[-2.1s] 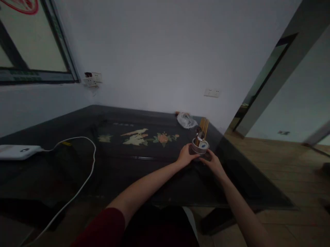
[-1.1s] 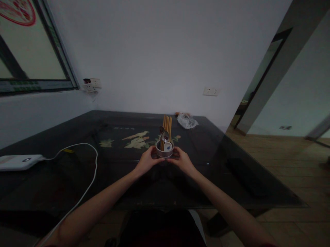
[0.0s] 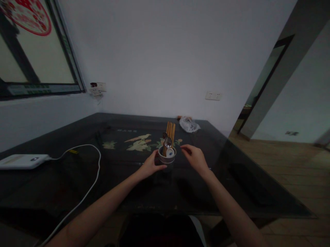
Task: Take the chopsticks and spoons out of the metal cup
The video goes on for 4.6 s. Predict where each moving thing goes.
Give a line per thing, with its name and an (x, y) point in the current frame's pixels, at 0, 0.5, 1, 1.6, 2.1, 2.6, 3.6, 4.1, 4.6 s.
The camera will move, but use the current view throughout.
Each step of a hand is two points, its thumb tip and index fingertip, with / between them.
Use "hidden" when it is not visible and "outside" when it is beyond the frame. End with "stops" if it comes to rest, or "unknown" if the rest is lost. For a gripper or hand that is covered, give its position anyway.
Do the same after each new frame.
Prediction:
white ceramic spoon: (170, 153) (169, 151) (169, 151) (162, 135) (135, 153) (132, 157) (129, 160) (136, 156) (136, 156)
left hand: (166, 166)/(164, 151) (166, 163)/(163, 147) (165, 163)/(163, 148) (153, 146)/(154, 141) (126, 134)/(128, 133) (127, 145)/(128, 147) (132, 154)/(131, 155) (148, 145)/(148, 147) (164, 143)/(168, 143)
right hand: (183, 151)/(180, 148) (170, 149)/(175, 151) (171, 148)/(174, 149) (166, 124)/(169, 126) (136, 139)/(137, 139) (135, 146)/(136, 144) (134, 153)/(133, 154) (177, 143)/(176, 146) (167, 150)/(168, 144)

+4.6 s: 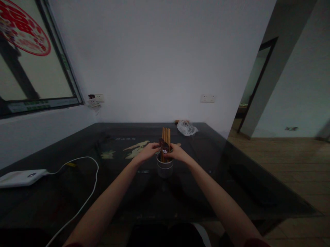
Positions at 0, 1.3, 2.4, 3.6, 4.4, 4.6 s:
bunch of wooden chopsticks and metal spoons: (165, 146) (166, 147) (164, 134) (125, 160) (127, 166) (128, 166)
left hand: (162, 149)/(165, 148) (165, 148)/(165, 148) (164, 130)/(164, 131) (130, 151)/(129, 153) (131, 160)/(131, 159) (131, 160)/(130, 158)
right hand: (165, 156)/(165, 150) (166, 149)/(169, 154) (164, 131)/(167, 137) (126, 151)/(129, 152) unknown

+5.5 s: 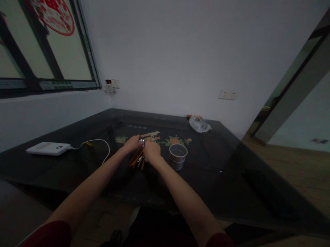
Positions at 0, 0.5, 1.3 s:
left hand: (143, 143)/(141, 139) (167, 157)/(169, 147) unknown
right hand: (146, 146)/(146, 147) (189, 158)/(183, 166) (181, 164)/(181, 156)

